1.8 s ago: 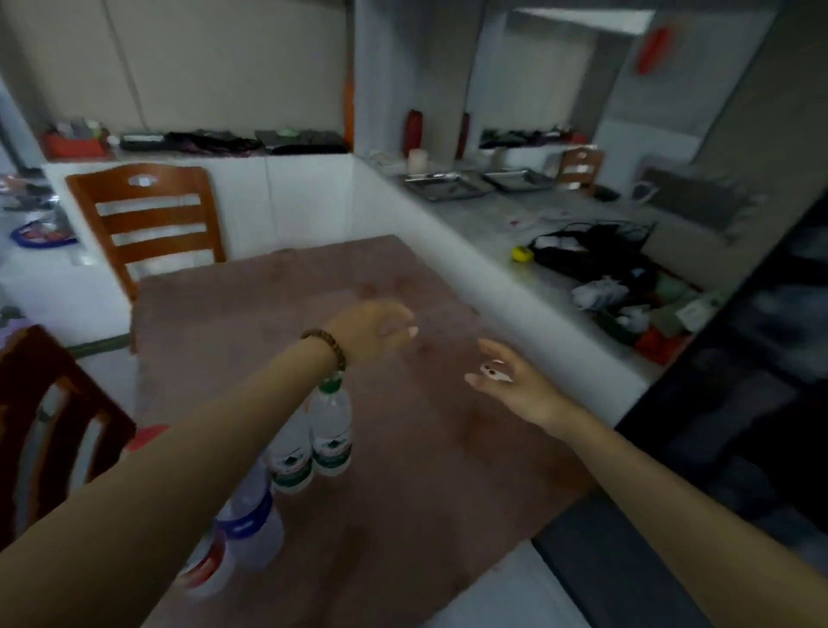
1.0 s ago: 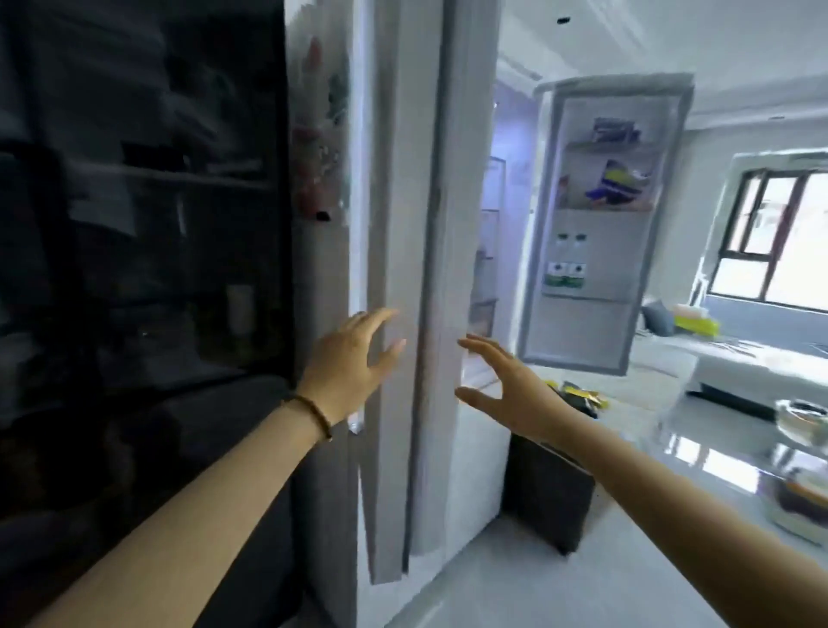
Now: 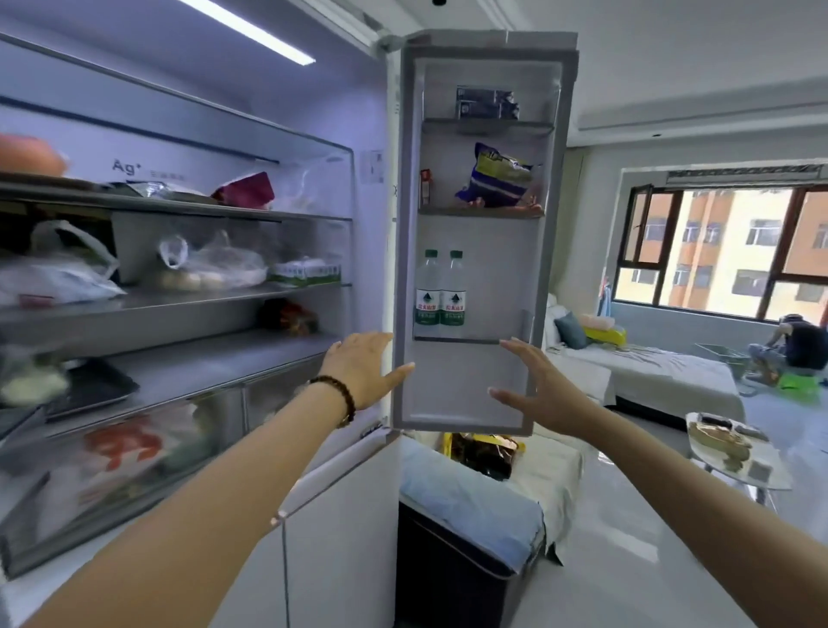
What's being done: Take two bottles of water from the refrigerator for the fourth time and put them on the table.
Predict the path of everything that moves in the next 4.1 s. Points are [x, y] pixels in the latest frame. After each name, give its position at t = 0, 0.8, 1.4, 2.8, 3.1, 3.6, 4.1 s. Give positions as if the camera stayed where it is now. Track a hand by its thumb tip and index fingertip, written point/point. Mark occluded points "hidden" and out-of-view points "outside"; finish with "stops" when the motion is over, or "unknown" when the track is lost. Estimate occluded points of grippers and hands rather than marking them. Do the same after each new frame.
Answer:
green-capped water bottle: [428, 293] [428, 293] [427, 294] outside hidden hidden hidden
green-capped water bottle: [453, 294] [453, 294] [454, 296] [249, 587] hidden hidden hidden
left hand: [412, 365]/[390, 331] [434, 266]/[413, 261] [439, 256]/[435, 259] [206, 460]/[66, 483] unknown
right hand: [486, 391]/[499, 339] [465, 269]/[467, 258] [451, 254]/[446, 257] [307, 353]/[224, 385] unknown

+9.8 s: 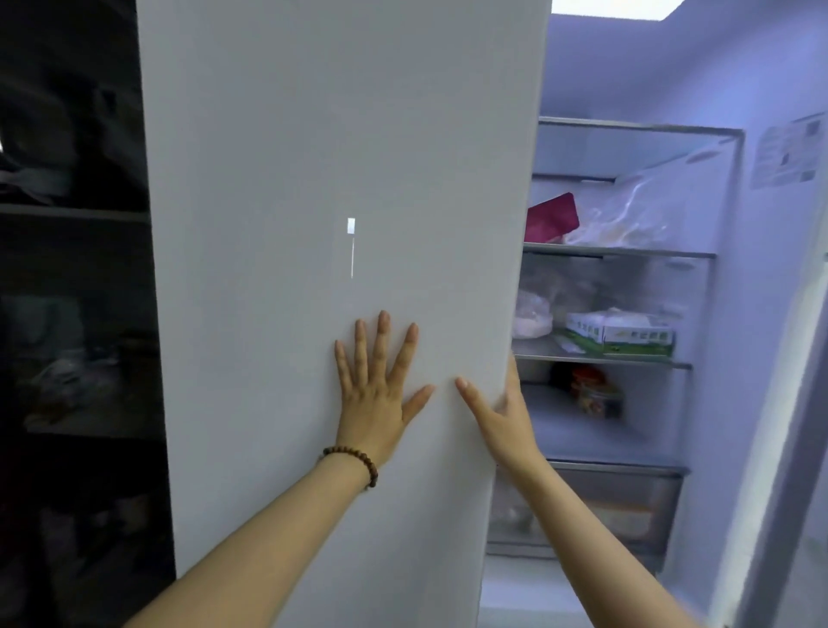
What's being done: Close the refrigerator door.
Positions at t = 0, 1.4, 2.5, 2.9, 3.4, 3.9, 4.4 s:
white refrigerator door with energy label: [796, 492] [796, 492] outside outside outside [695, 287] [647, 274]
left hand: [428, 379]/[405, 324] outside/[781, 564] unknown
right hand: [453, 376]/[491, 334] outside unknown

